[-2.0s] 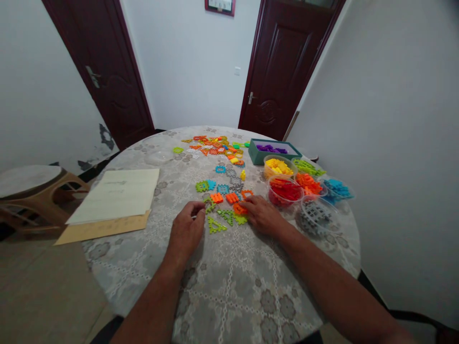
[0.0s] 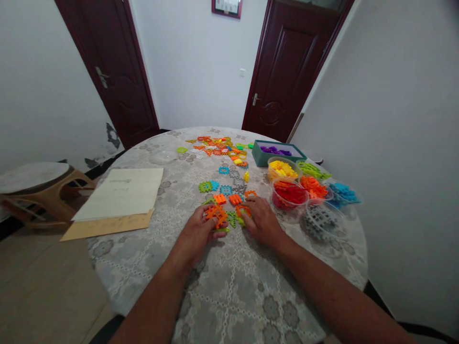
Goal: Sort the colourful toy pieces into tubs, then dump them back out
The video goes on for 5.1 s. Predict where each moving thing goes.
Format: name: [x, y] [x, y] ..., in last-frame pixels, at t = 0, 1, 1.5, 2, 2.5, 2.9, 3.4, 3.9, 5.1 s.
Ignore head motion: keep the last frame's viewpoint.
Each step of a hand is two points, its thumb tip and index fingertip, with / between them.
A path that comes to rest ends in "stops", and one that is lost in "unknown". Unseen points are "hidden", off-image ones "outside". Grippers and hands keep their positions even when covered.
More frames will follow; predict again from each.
bunch of orange lattice pieces: [217, 215] [220, 219] [216, 216] [216, 217] [222, 219] [223, 218] [268, 199] [314, 184] hidden
left hand: [220, 217]/[216, 206] [228, 227]/[226, 212] [220, 226]/[216, 206] [221, 227]/[218, 207] [226, 228]/[226, 210] [226, 227]/[229, 210] [231, 219]/[225, 203] [225, 214]/[220, 204] [213, 211]/[212, 208]
right hand: [244, 214]/[241, 208] [241, 212]/[236, 210] [251, 208]/[254, 207] [262, 201]/[261, 205] [235, 214]/[235, 225] [230, 223]/[229, 213] [270, 202]/[265, 194] [321, 187]/[317, 181] [270, 206]/[262, 200]

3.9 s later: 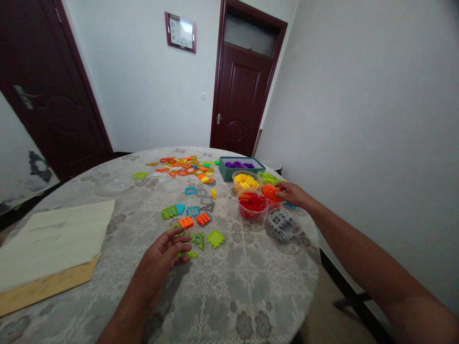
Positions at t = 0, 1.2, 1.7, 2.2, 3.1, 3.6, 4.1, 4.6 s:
orange ridged block: [204, 219] [204, 219] [204, 221] [192, 222] [282, 180] hidden hidden hidden
orange ridged block: [186, 222] [186, 222] [186, 222] [186, 224] [276, 179] [287, 181] hidden hidden
left hand: [189, 241]/[185, 230] [177, 240]/[176, 236] [165, 242]/[163, 233] [167, 240]/[165, 230] [169, 238]/[167, 233] stops
right hand: [277, 193]/[274, 189] [234, 221]/[227, 217] [205, 226]/[201, 219] [191, 230]/[187, 222] [275, 186]/[275, 181] [281, 187]/[285, 192] [287, 191]/[285, 194] [284, 191]/[288, 199]

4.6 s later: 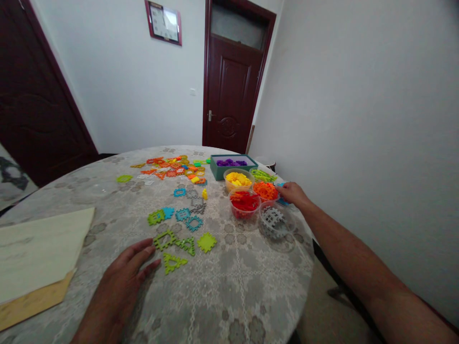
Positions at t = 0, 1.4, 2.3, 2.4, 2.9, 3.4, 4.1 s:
bunch of lime green pieces: [186, 249] [185, 256] [187, 258] [187, 259] [145, 251] [133, 254] [143, 256]
left hand: [155, 248]/[153, 243] [172, 270]/[173, 261] [180, 270]/[187, 250] [177, 270]/[186, 252] [133, 256]/[130, 246] [125, 257]/[117, 251] [138, 254]/[131, 247]
right hand: [277, 188]/[280, 196] [195, 251]/[189, 245] [190, 260]/[190, 253] [190, 261]/[188, 253] [173, 245]/[158, 237] [168, 238]/[170, 231] [162, 233]/[162, 231]

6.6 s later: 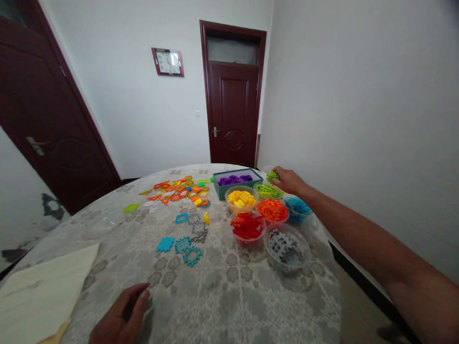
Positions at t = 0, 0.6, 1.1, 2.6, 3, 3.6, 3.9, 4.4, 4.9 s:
bunch of lime green pieces: [273, 177] [269, 189] [269, 189] hidden hidden hidden hidden hidden hidden
solid blue square piece: [166, 245] [166, 245] [166, 245] [166, 245] [162, 248] [164, 266] [159, 278] [152, 282] hidden
blue lattice square: [183, 246] [183, 246] [183, 246] [183, 246] [183, 246] [177, 280] [161, 330] stops
blue toothed ring piece: [192, 256] [192, 256] [192, 256] [192, 256] [192, 256] [183, 298] outside stops
blue square frame piece: [182, 218] [182, 218] [182, 218] [182, 218] [182, 218] [182, 218] [182, 218] [185, 228] [190, 244]
yellow ridged block: [206, 218] [206, 218] [206, 218] [206, 218] [206, 218] [208, 238] hidden hidden hidden
yellow ridged block: [198, 202] [198, 202] [198, 202] hidden [195, 213] [187, 243] [180, 268] [177, 270] [180, 279]
small orange ridged block: hidden hidden hidden hidden hidden [173, 243] [168, 262] [163, 262] [173, 270]
orange lattice square: hidden hidden hidden hidden hidden hidden [187, 260] [185, 256] [197, 266]
right hand: [273, 180]/[272, 173] [270, 185]/[270, 179] [279, 178]/[275, 177] [191, 204]/[201, 199] [194, 208]/[202, 203] [177, 247]/[184, 239] [176, 244]/[179, 241] [166, 238]/[163, 232] [193, 256]/[193, 250]

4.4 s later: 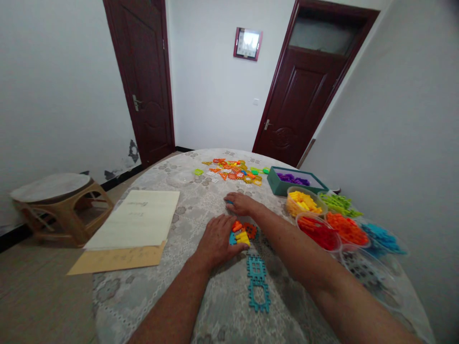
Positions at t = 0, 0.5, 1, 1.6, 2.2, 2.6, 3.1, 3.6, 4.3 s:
solid blue square piece: [232, 239] hidden hidden [247, 235] stops
blue lattice square: [256, 268] [256, 268] [256, 268] [262, 330] hidden hidden hidden hidden [242, 269]
blue toothed ring piece: [259, 295] [259, 295] [259, 295] outside [274, 294] [269, 277] [258, 261] stops
blue square frame piece: [245, 208] [254, 222] [269, 245] [278, 242] stops
yellow ridged block: [242, 238] [245, 247] [246, 252] [244, 258] [239, 236] [237, 233] stops
small orange ridged block: [237, 226] [247, 237] [252, 243] [256, 234] stops
orange lattice square: [250, 230] [258, 243] [261, 254] [263, 271] hidden hidden hidden [245, 243] [244, 245]
bunch of grey lattice pieces: [257, 219] [257, 219] [257, 219] [257, 219] [257, 219] [257, 219] [257, 219] [281, 276] [272, 264]
left hand: [246, 248]/[238, 221] [251, 262]/[248, 237] [252, 266]/[252, 239] [265, 343]/[252, 278] [266, 263]/[260, 247] [276, 291]/[267, 257] [256, 264]/[258, 256] [250, 258]/[254, 255] [228, 255]/[235, 244]
right hand: [227, 207]/[223, 200] [256, 233]/[251, 227] [270, 239]/[260, 235] [284, 228]/[272, 231] [286, 229]/[277, 231] [284, 231]/[276, 234] [282, 233]/[274, 233] [295, 288]/[282, 268] [283, 274]/[277, 267]

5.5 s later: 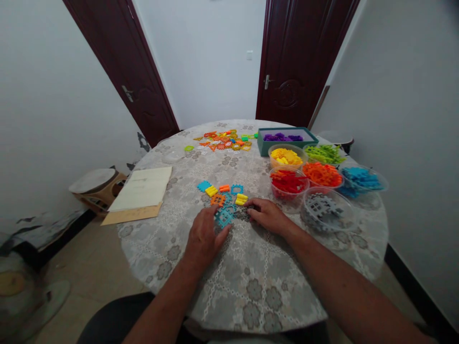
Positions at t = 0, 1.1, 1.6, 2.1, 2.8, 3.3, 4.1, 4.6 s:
blue lattice square: [224, 219] [224, 219] [224, 219] [224, 219] [224, 219] [247, 214] [238, 226] [240, 225]
bunch of grey lattice pieces: [244, 212] [321, 204] [321, 204] [321, 204] hidden hidden hidden hidden
left hand: [227, 224]/[220, 207] [226, 222]/[222, 208] [226, 222]/[221, 208] [225, 222]/[221, 209] [228, 228]/[226, 210] [228, 223]/[233, 213] [230, 223]/[232, 226] [212, 213]/[207, 204]
right hand: [250, 212]/[243, 208] [309, 222]/[300, 216] [281, 224]/[278, 216] [344, 199]/[342, 190] [239, 213]/[236, 207] [256, 207]/[251, 203] [243, 217]/[239, 211] [245, 220]/[244, 217]

